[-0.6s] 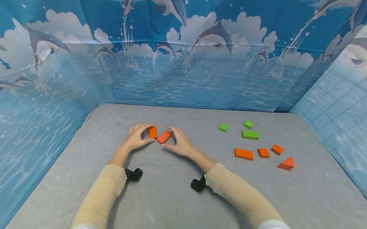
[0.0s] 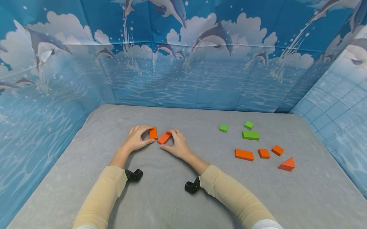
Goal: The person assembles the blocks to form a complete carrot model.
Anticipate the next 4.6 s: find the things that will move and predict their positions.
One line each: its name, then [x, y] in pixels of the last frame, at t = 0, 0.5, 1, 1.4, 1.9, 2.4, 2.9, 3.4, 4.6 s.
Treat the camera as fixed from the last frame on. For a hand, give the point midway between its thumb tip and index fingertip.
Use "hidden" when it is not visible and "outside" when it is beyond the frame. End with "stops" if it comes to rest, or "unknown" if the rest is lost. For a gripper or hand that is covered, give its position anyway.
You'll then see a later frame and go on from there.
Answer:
red-orange rectangular block: [165, 137] [165, 138] [184, 137] [202, 139] [208, 140] stops
orange rectangular block: [153, 133] [153, 133] [153, 134] [154, 133] [154, 133] [153, 133] [171, 130] [192, 135] [201, 140]
right hand: [169, 139] [170, 138] [190, 138] [208, 139] [214, 141] stops

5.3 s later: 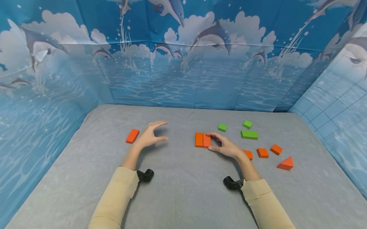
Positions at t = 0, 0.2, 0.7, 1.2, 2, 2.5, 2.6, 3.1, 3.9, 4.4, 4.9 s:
red-orange rectangular block: [132, 136] [132, 136] [132, 136] [133, 137] [145, 132] [177, 133] [181, 134] [190, 138] stops
left hand: [173, 131] [158, 133] [139, 136] [139, 136] [151, 132] [183, 133] [187, 134] [196, 138] [197, 139] [196, 135] [196, 136]

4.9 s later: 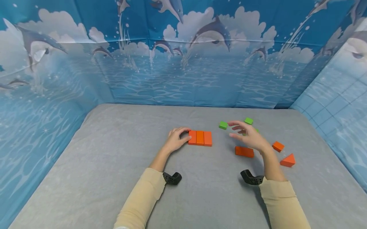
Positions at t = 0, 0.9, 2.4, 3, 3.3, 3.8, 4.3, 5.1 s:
small orange square block: [264, 150] [264, 150] [202, 145] [196, 147] stops
right hand: [233, 130] [269, 149] [207, 146] [201, 148] [201, 148] [202, 147] [235, 131] [293, 138]

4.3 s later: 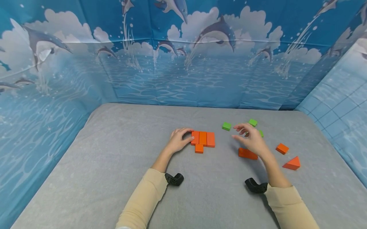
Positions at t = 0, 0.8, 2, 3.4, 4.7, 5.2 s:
small orange square block: [282, 149] [282, 149] [280, 149] [208, 149] stops
right hand: [238, 132] [298, 141] [287, 148] [214, 149] stops

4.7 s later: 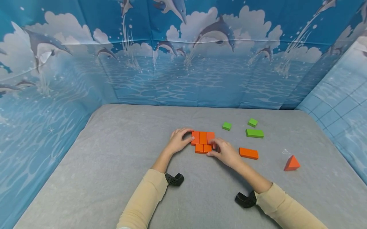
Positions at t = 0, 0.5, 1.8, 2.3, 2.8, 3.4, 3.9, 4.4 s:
orange rectangular block: [249, 153] [249, 153] [248, 153] [247, 153] [219, 153] [204, 158] stops
right hand: [213, 149] [213, 150] [257, 154] [255, 153] [228, 155] [212, 159] stops

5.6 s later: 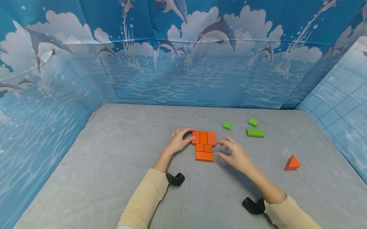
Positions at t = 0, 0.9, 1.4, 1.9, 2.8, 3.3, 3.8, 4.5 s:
red-orange triangular block: [292, 163] [292, 163] [293, 164] [288, 162] [218, 158] [205, 161] stops
right hand: [221, 150] [296, 157] [297, 163] [293, 162] [224, 161] [210, 163] stops

